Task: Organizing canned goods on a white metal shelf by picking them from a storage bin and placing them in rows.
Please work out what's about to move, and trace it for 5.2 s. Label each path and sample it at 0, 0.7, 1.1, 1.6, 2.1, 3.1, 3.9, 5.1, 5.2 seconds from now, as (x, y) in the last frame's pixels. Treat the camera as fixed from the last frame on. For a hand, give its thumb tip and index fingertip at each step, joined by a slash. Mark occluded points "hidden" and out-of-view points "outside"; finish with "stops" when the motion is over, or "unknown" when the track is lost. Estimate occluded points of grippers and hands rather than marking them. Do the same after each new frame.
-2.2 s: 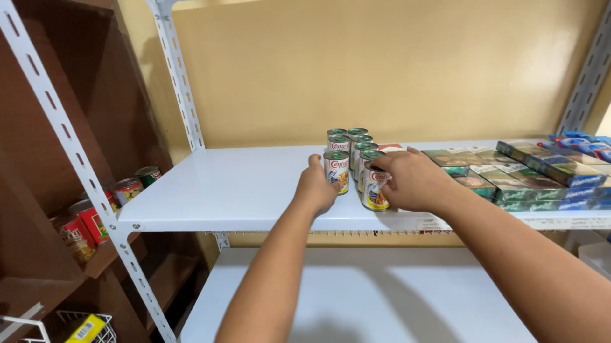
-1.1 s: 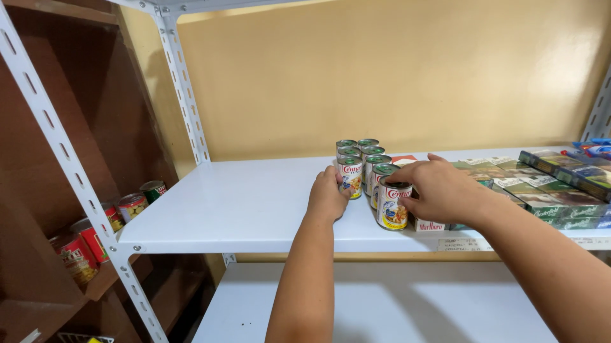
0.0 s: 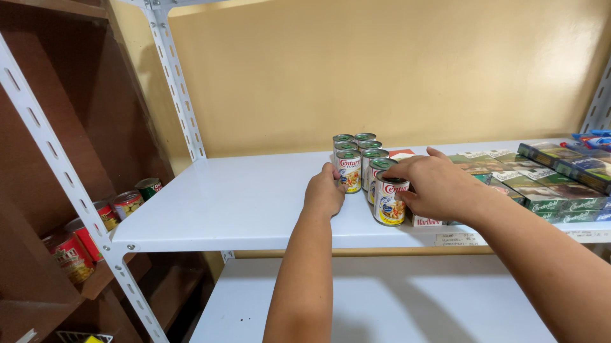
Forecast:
Century Tuna can: (348, 171) (349, 172) (350, 172) (349, 189) stops
Century Tuna can: (390, 201) (390, 202) (389, 200) (413, 238) stops
left hand: (346, 187)/(335, 178) (346, 188)/(335, 178) (346, 187)/(335, 176) (346, 171)/(340, 152) (520, 211)/(506, 187) outside outside outside outside
right hand: (405, 197)/(384, 177) (406, 198)/(384, 177) (403, 200)/(384, 176) (424, 213)/(402, 162) outside/(582, 195) outside outside outside outside

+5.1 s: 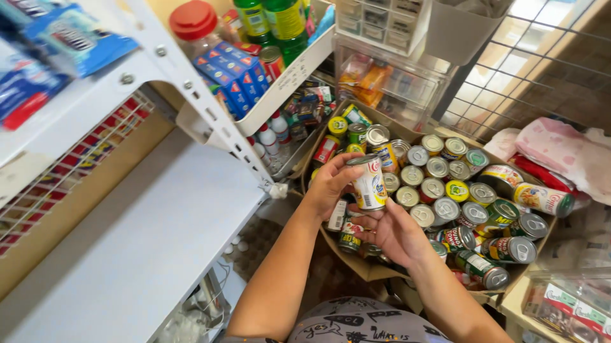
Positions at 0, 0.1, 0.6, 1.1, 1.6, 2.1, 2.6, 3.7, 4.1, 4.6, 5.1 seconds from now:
Century Tuna can: (368, 182) (357, 189) (311, 223) (227, 285) outside outside outside hidden hidden hidden hidden
left hand: (358, 170)/(363, 155) (346, 179)/(354, 162) (285, 217)/(297, 204) (205, 296)/(212, 270) outside/(140, 332) outside outside unknown
right hand: (391, 200)/(363, 195) (379, 207)/(351, 201) (316, 254)/(318, 236) (230, 324)/(240, 291) outside outside outside unknown

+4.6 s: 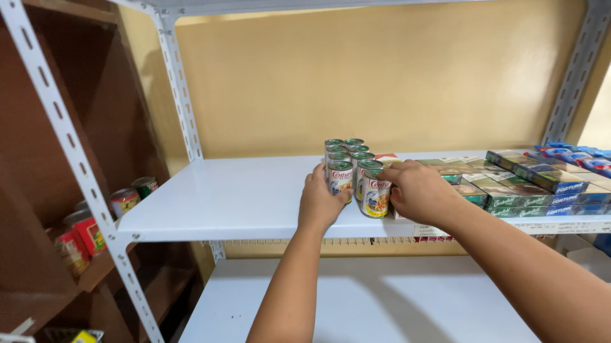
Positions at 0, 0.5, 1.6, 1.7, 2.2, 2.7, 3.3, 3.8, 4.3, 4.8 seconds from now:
left hand: (349, 192)/(328, 171) (345, 193)/(327, 175) (347, 192)/(332, 175) (346, 192)/(332, 175) (347, 192)/(332, 178) (347, 191)/(332, 177) (364, 194)/(364, 186) (590, 277)/(605, 274) outside outside
right hand: (397, 193)/(381, 179) (397, 191)/(380, 179) (391, 196)/(378, 176) (392, 196)/(378, 176) (393, 197)/(378, 175) (387, 201)/(378, 177) (428, 206)/(409, 178) (588, 238)/(575, 193) outside outside

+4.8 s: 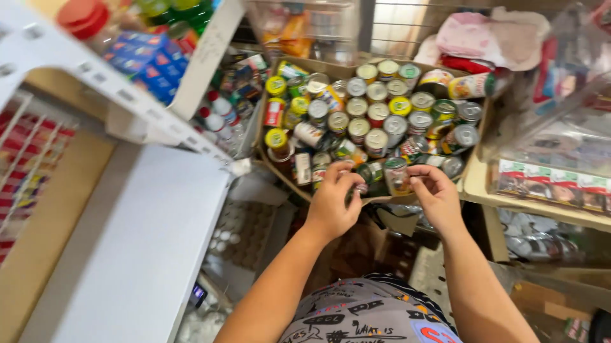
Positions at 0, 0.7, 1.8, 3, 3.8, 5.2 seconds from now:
Century Tuna can: (397, 176) (402, 173) (392, 149) (279, 201) (200, 309) hidden
left hand: (356, 195)/(360, 182) (399, 149)/(405, 139) (375, 144)/(393, 149) (251, 218)/(262, 193) outside/(182, 306) unknown
right hand: (411, 179)/(408, 169) (457, 126)/(454, 121) (402, 133)/(394, 118) (291, 195)/(275, 190) (217, 312)/(202, 316) outside

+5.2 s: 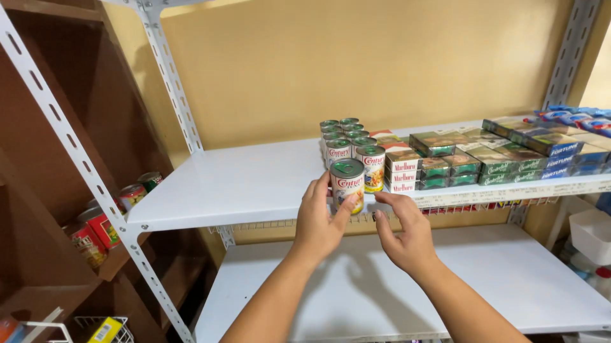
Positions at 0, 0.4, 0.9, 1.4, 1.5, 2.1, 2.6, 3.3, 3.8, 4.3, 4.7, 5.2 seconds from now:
Century Tuna can: (347, 187) (338, 174) (340, 168) (342, 167) (342, 167) (341, 165) (341, 165) (344, 169) (344, 169) (344, 169) hidden hidden
left hand: (355, 198)/(335, 171) (345, 181)/(324, 161) (341, 187)/(325, 177) (344, 189)/(327, 177) (344, 189)/(327, 177) (344, 188)/(326, 176) (345, 187)/(327, 176) (344, 186)/(321, 171) (357, 206)/(327, 189) (567, 278)/(548, 249) outside outside
right hand: (379, 214)/(378, 194) (374, 214)/(373, 195) (370, 212)/(373, 186) (370, 211)/(369, 185) (370, 211)/(368, 184) (369, 210)/(369, 181) (368, 210)/(368, 181) (368, 213)/(371, 180) (437, 236)/(439, 201) outside outside outside

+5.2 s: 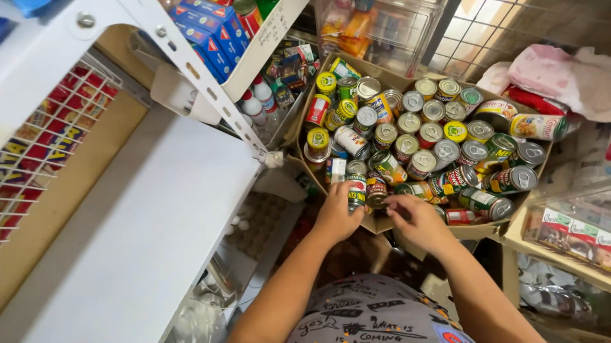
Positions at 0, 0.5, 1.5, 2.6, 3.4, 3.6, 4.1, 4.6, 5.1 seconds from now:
green Young's Town sardine can: hidden hidden (419, 207) (405, 194) (383, 189) (379, 192) (357, 207) (333, 214) (260, 323)
left hand: (361, 208)/(352, 183) (362, 214)/(353, 184) (379, 212)/(368, 178) (383, 183)/(407, 187) (359, 178)/(400, 185) (355, 180)/(394, 186) (331, 193)/(371, 197) (323, 228)/(318, 209) outside/(237, 304)
right hand: (389, 215)/(386, 202) (386, 206)/(383, 194) (462, 186)/(478, 175) (431, 173)/(418, 164) (393, 207)/(401, 165) (388, 210)/(396, 170) (368, 211)/(368, 176) (345, 243)/(346, 206) (292, 321)/(263, 313)

